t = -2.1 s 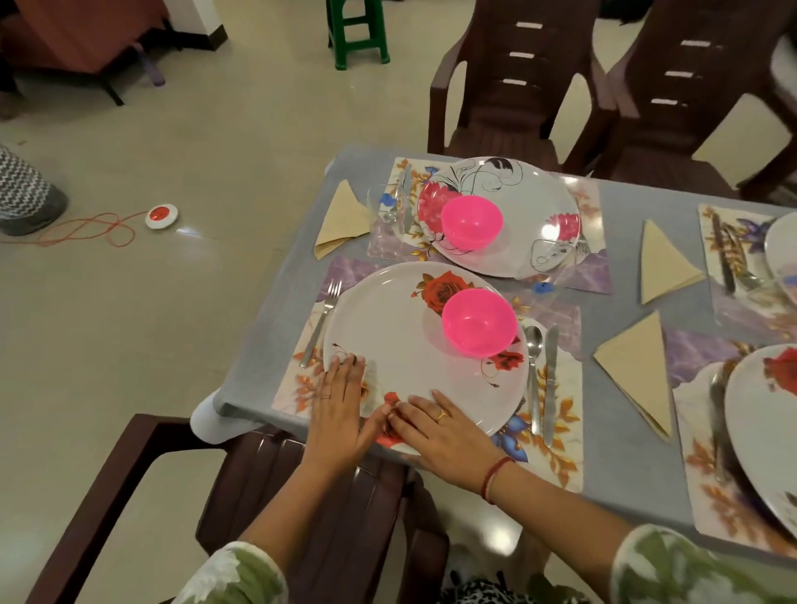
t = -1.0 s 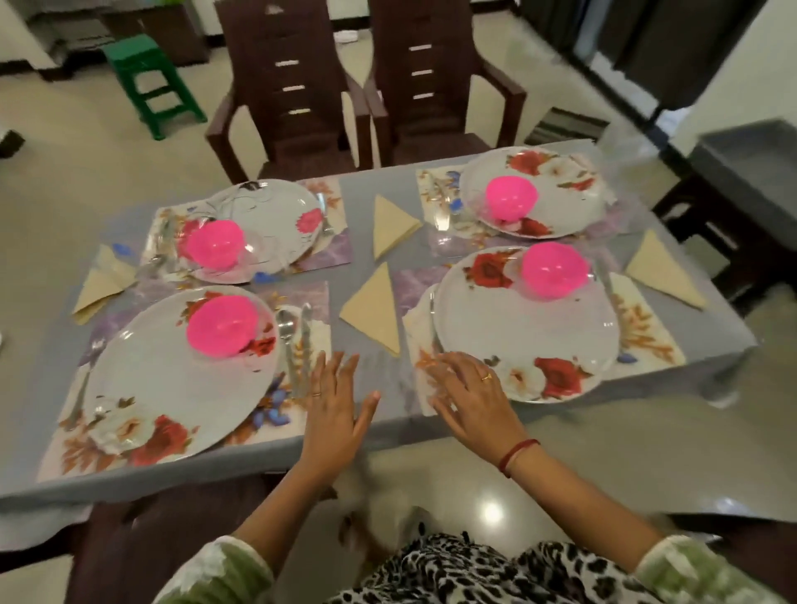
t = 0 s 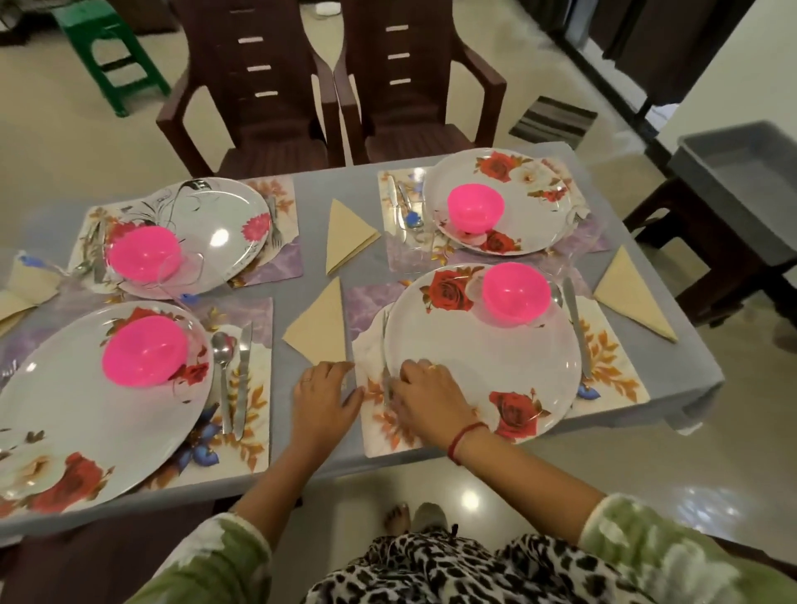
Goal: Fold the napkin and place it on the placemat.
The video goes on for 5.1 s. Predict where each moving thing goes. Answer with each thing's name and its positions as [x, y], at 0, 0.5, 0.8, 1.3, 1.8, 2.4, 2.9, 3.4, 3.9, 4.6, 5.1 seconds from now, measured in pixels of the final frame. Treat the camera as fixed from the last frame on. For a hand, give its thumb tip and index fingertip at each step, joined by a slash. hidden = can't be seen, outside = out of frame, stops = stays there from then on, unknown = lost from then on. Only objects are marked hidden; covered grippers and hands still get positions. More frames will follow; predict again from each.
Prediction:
steel spoon: [558, 299] [558, 299] [558, 299] [558, 299] [558, 299] [567, 316] [563, 319] [570, 321] [570, 331] [579, 329] [573, 316]
steel table knife: [577, 326] [577, 326] [577, 326] [577, 326] [579, 309] [583, 319] [586, 318] [587, 323] [588, 318] [593, 313] [593, 323]
left hand: [359, 387]/[349, 373] [374, 313]/[378, 300] [374, 314]/[373, 310] [355, 315]/[355, 305] [467, 289]/[468, 280] [558, 286]/[566, 288] [543, 301]/[551, 292] [552, 288]/[559, 286] [565, 292]/[572, 281] [561, 288]/[571, 273] [593, 268]/[588, 248]
right hand: [392, 394]/[391, 379] [386, 409]/[391, 395] [382, 403]/[388, 397] [378, 401]/[378, 388] [584, 325]/[580, 314] [585, 369]/[581, 350] [582, 358]/[580, 342] [585, 359]/[583, 345] [589, 347]/[586, 337] [602, 340]/[592, 325] [630, 285]/[635, 266]

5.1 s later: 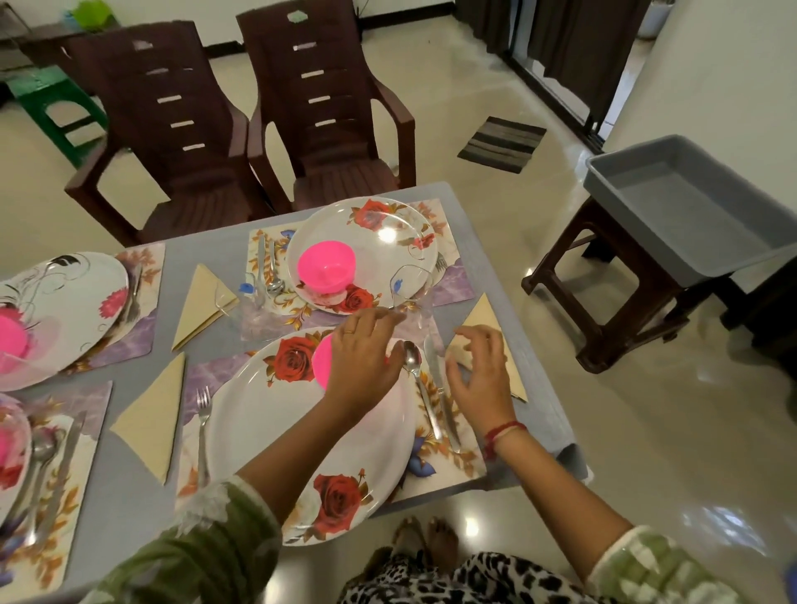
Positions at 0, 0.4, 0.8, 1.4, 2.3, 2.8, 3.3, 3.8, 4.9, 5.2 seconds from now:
left hand: [398, 341]/[399, 317] [374, 328]/[363, 294] [384, 314]/[380, 274] [378, 326]/[381, 284] [226, 394]/[209, 365] outside [7, 379]/outside [101, 373]/[20, 355] [445, 359]/[427, 330] [445, 363]/[429, 333]
right hand: [447, 353]/[452, 332] [426, 324]/[425, 256] [409, 313]/[389, 268] [388, 313]/[397, 265] [272, 359]/[265, 328] [130, 392]/[123, 372] [87, 398]/[75, 377] [151, 374]/[138, 345] [492, 334]/[506, 317] [491, 335]/[499, 315]

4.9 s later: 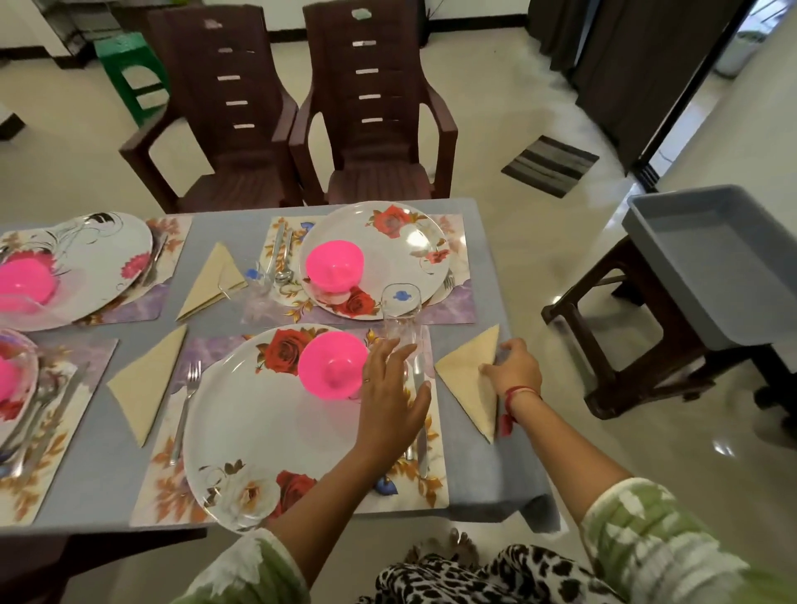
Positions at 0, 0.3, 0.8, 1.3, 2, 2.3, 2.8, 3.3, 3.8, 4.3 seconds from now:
white plate with red roses: [375, 259] [375, 259] [375, 259] [375, 259] [375, 259] [380, 257] [367, 285] [360, 286] [375, 250] [375, 250]
steel fork: [447, 280] [447, 280] [447, 280] hidden hidden hidden hidden [447, 260] stops
left hand: [424, 381]/[413, 348] [424, 386]/[414, 353] [453, 371]/[442, 338] [505, 298]/[478, 285] [484, 238]/[454, 233] [451, 236]/[423, 239] [450, 247]/[430, 254] [469, 254]/[460, 273] [459, 281]/[449, 291] [464, 283]/[453, 286]
right hand: [484, 364]/[503, 348] [483, 364]/[495, 345] [462, 377]/[467, 343] [544, 289]/[520, 274] [467, 189]/[457, 193] [407, 188]/[394, 184] [355, 208]/[341, 208] [342, 207]/[331, 210] [440, 228]/[442, 230] [446, 231]/[448, 225]

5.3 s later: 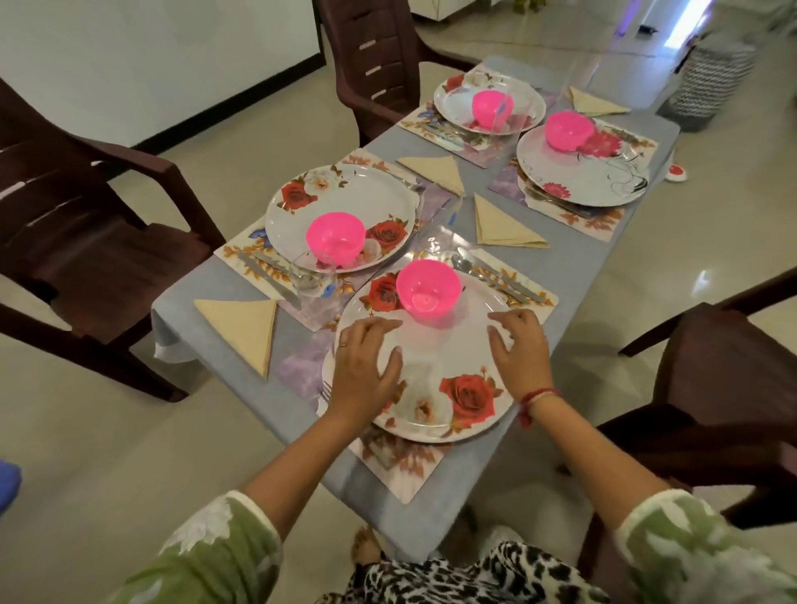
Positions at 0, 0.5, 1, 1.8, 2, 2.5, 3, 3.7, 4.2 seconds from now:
left hand: [395, 348]/[396, 325] [468, 303]/[461, 290] [490, 287]/[475, 275] [476, 292]/[465, 275] [466, 265]/[448, 256] [449, 280]/[429, 271] [470, 269]/[453, 258] [534, 249]/[525, 235] [564, 197]/[555, 184]
right hand: [493, 329]/[489, 318] [490, 285]/[494, 288] [493, 276]/[489, 279] [499, 257]/[493, 253] [471, 225]/[472, 179] [450, 218]/[423, 188] [511, 203]/[512, 181] [545, 217]/[533, 206] [637, 150]/[631, 147]

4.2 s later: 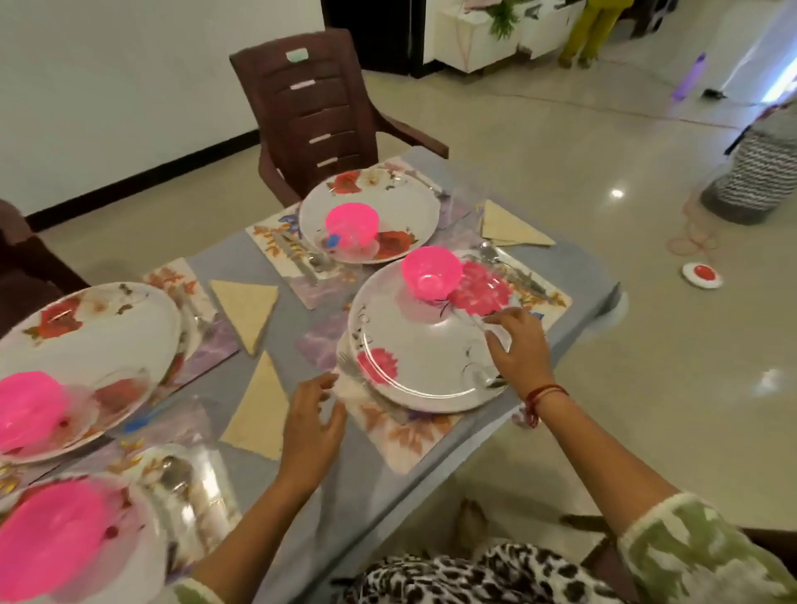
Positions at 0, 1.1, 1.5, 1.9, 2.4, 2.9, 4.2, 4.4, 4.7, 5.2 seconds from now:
left hand: [340, 401]/[335, 378] [351, 359]/[342, 351] [344, 353]/[317, 337] [391, 305]/[378, 288] [525, 299]/[511, 279] [546, 287]/[505, 261] [514, 274]/[489, 247] [500, 265]/[473, 238] [494, 256]/[464, 228] [500, 247]/[473, 223]
right hand: [491, 334]/[488, 324] [514, 276]/[514, 270] [514, 278]/[514, 273] [519, 266]/[520, 260] [523, 282]/[523, 291] [524, 267]/[523, 270] [483, 223]/[453, 185] [475, 218]/[450, 184] [476, 217]/[449, 174] [525, 215]/[519, 206]

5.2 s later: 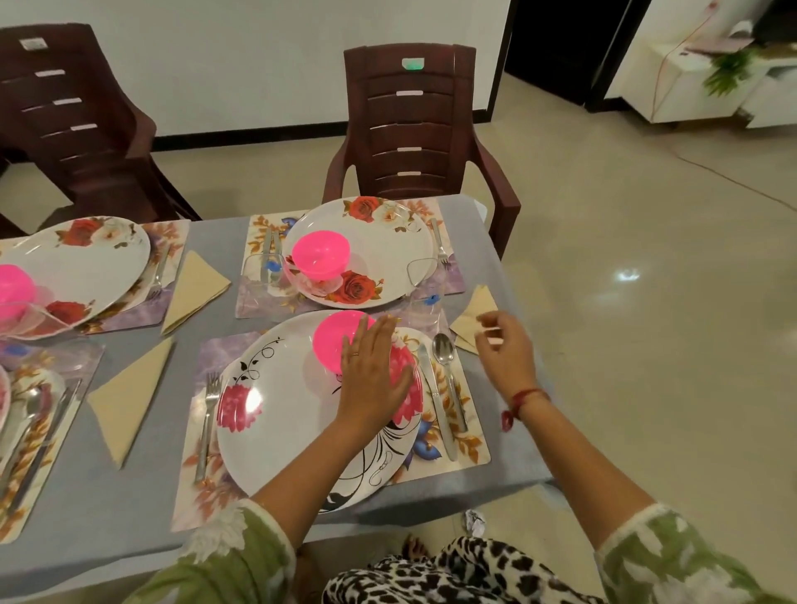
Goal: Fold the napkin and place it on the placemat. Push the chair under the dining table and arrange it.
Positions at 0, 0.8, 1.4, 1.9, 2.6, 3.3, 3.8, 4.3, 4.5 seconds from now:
left hand: [409, 359]/[395, 316] [237, 466]/[204, 451] [222, 463]/[197, 446] [222, 447]/[175, 401] [315, 441]/[258, 414] [205, 571]/[135, 549] [201, 576]/[129, 552] outside outside
right hand: [480, 333]/[479, 319] [467, 419]/[474, 412] [465, 421]/[473, 401] [386, 430]/[401, 391] [456, 393]/[451, 362] [340, 488]/[323, 456] [344, 483]/[324, 447] [553, 512]/[515, 490] outside

